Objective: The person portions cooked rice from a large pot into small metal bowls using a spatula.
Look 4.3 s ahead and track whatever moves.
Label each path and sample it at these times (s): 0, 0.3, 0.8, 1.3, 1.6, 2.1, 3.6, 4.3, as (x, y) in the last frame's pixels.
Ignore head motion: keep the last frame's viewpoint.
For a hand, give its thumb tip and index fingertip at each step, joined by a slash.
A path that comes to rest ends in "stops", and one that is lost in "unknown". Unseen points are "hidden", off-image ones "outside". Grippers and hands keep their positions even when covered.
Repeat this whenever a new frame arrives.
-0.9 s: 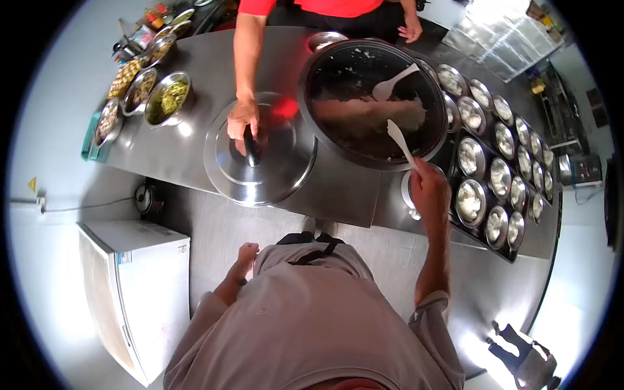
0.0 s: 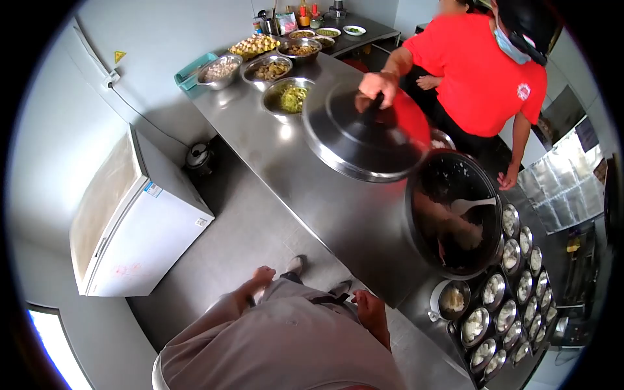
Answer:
left hand: (274, 271)/(273, 272) (258, 269)/(257, 270) (242, 260)/(241, 258) (248, 242)/(247, 245) (245, 245)/(244, 243) (253, 226)/(251, 228) (236, 311)/(234, 305) (280, 339)/(276, 334)
right hand: (360, 294)/(356, 295) (355, 273)/(350, 273) (326, 261)/(323, 263) (344, 260)/(341, 260) (404, 265)/(398, 261) (336, 263)/(331, 266) (204, 379)/(203, 377) outside

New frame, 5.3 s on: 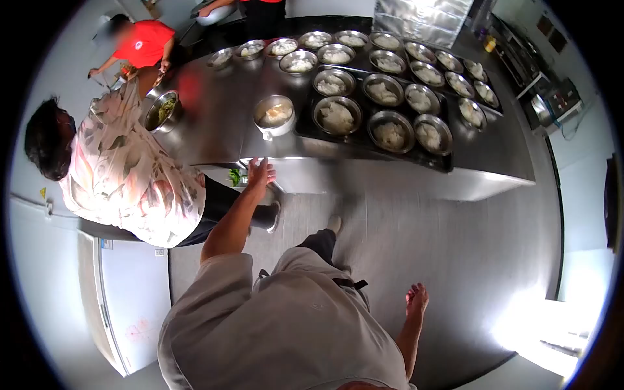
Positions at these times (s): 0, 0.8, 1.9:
metal cup with white handle: (274, 114) (274, 113) (256, 102)
left hand: (266, 159)/(262, 159) (266, 131)/(272, 135) (254, 117)/(258, 118)
right hand: (421, 285)/(417, 285) (448, 161)/(445, 165) (449, 150)/(449, 151)

